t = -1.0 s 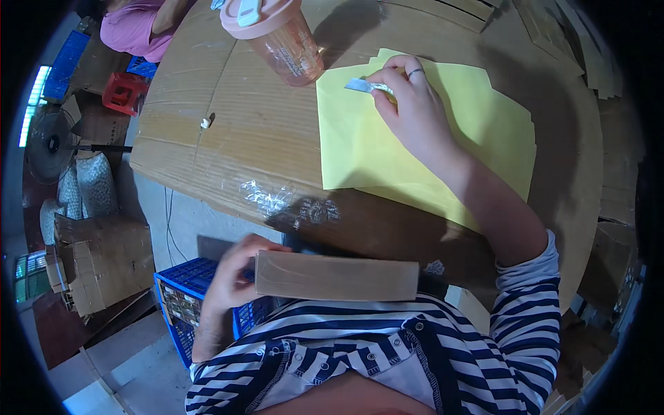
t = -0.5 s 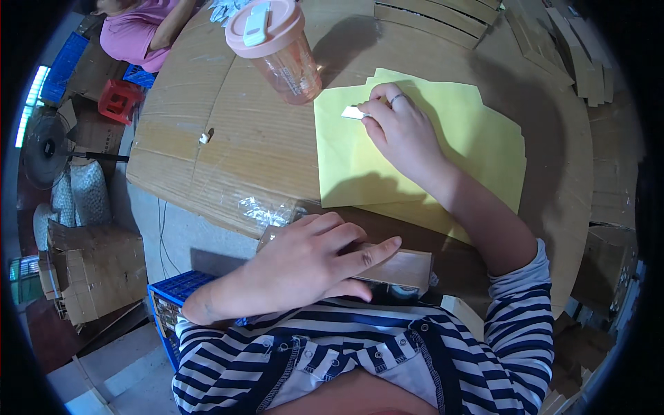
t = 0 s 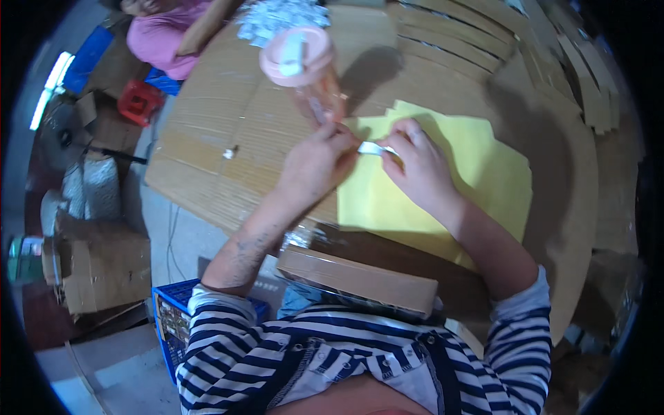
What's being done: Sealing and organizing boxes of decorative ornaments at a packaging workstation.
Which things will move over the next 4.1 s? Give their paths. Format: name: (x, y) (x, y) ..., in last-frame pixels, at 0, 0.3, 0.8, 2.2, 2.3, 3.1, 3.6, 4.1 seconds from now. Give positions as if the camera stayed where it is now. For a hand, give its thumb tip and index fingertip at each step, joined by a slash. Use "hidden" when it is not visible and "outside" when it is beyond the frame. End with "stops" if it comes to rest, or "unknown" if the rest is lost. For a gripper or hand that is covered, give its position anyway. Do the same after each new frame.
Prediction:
left hand: (353, 158)/(355, 146) (358, 156)/(355, 146) (360, 155)/(363, 141) (357, 162)/(352, 149) (357, 158)/(352, 145) (328, 158)/(329, 152) (340, 278)/(351, 238) (335, 296)/(350, 253)

